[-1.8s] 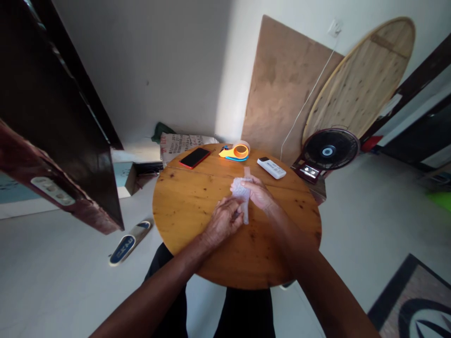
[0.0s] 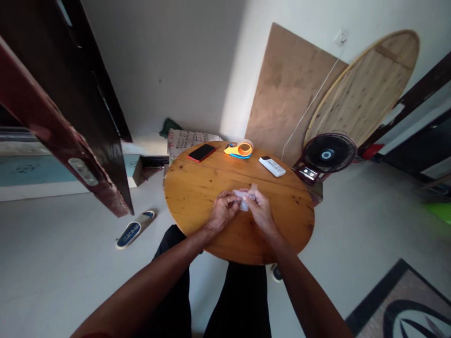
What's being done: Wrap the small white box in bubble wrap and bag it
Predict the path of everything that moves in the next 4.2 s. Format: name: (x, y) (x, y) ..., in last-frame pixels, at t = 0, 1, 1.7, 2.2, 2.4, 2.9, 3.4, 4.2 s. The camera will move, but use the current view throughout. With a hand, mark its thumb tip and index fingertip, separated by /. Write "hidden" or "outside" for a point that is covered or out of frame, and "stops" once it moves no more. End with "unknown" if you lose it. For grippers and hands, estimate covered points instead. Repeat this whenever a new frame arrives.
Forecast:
small white box in bubble wrap: (242, 198) (239, 202) (240, 201) (239, 202) (240, 202) (242, 206) (242, 208) (240, 211)
left hand: (238, 202)/(242, 200) (236, 204)/(239, 199) (235, 210)/(240, 191) (235, 209)/(243, 192) (238, 207)/(245, 193) (241, 205)/(242, 201) (245, 204)/(247, 200) (245, 209)/(248, 203)
right hand: (244, 196)/(241, 193) (242, 207)/(240, 205) (243, 209)/(240, 208) (243, 209)/(239, 208) (244, 209)/(240, 208) (245, 214)/(245, 200) (245, 211)/(244, 199) (244, 214)/(249, 195)

